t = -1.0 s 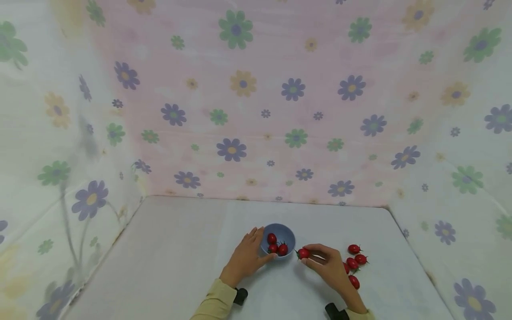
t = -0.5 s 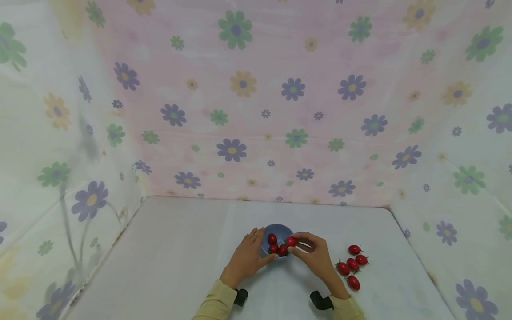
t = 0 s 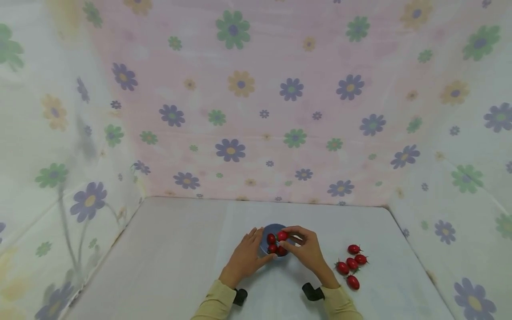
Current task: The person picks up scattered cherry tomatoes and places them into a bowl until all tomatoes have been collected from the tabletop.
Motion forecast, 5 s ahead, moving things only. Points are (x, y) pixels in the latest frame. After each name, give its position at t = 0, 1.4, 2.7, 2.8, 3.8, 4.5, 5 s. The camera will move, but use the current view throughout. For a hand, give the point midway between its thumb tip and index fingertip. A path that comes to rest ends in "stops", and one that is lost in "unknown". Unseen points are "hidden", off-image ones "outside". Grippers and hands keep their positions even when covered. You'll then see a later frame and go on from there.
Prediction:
red cherry tomato: (353, 282) (353, 282) (353, 282) (354, 282) (359, 283) (365, 284) (364, 285)
right hand: (276, 237) (274, 237) (302, 266) (308, 268) (344, 279) (355, 283) (354, 285)

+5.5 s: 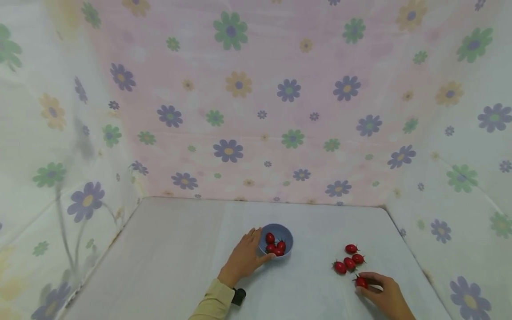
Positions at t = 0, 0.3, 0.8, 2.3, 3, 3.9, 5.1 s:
red cherry tomato: (362, 283) (359, 281) (353, 277) (309, 247) (289, 233) (285, 232) (285, 246)
right hand: (351, 282) (350, 281) (345, 277) (301, 248) (283, 236) (278, 233) (283, 237)

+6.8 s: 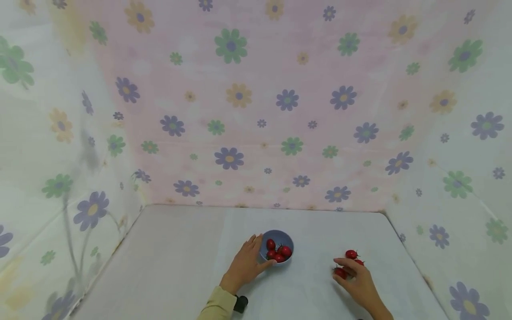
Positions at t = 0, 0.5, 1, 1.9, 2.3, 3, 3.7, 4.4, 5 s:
red cherry tomato: (340, 272) (340, 275) (340, 279) (337, 272) (329, 264) (310, 251) (297, 243) (288, 241) (284, 239)
right hand: (327, 268) (330, 271) (330, 279) (328, 274) (320, 265) (302, 251) (289, 243) (280, 241) (277, 239)

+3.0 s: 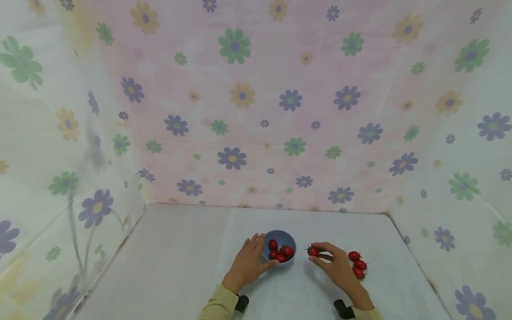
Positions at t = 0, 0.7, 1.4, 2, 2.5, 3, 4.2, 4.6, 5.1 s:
red cherry tomato: (313, 252) (299, 244) (290, 241) (286, 240) (285, 237) hidden (273, 244) stops
right hand: (305, 251) (291, 244) (282, 241) (279, 239) (276, 237) (277, 237) (301, 257) (316, 262) (338, 271)

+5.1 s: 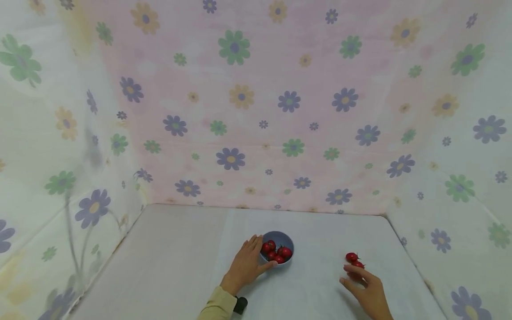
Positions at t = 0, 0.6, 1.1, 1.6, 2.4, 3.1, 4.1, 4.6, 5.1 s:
red cherry tomato: (354, 275) (354, 274) (350, 272) (345, 270) (339, 264) (336, 264) (321, 254) (312, 250) (302, 242)
right hand: (335, 272) (353, 283) (349, 282) (344, 275) (334, 265) (329, 267) (314, 255) (306, 251) (296, 245)

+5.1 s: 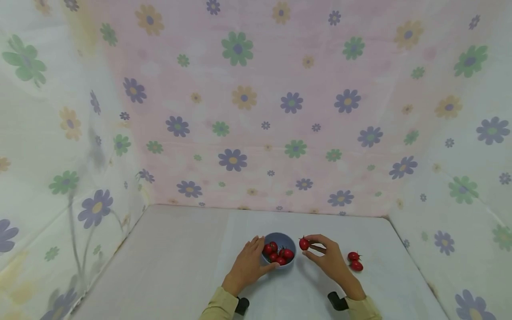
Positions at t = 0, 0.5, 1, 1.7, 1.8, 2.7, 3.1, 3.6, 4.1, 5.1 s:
red cherry tomato: (304, 244) (292, 242) (284, 243) (278, 248) stops
right hand: (298, 247) (286, 244) (277, 245) (279, 246) (280, 247) (315, 258) (336, 257) (347, 255) (347, 262) (345, 263)

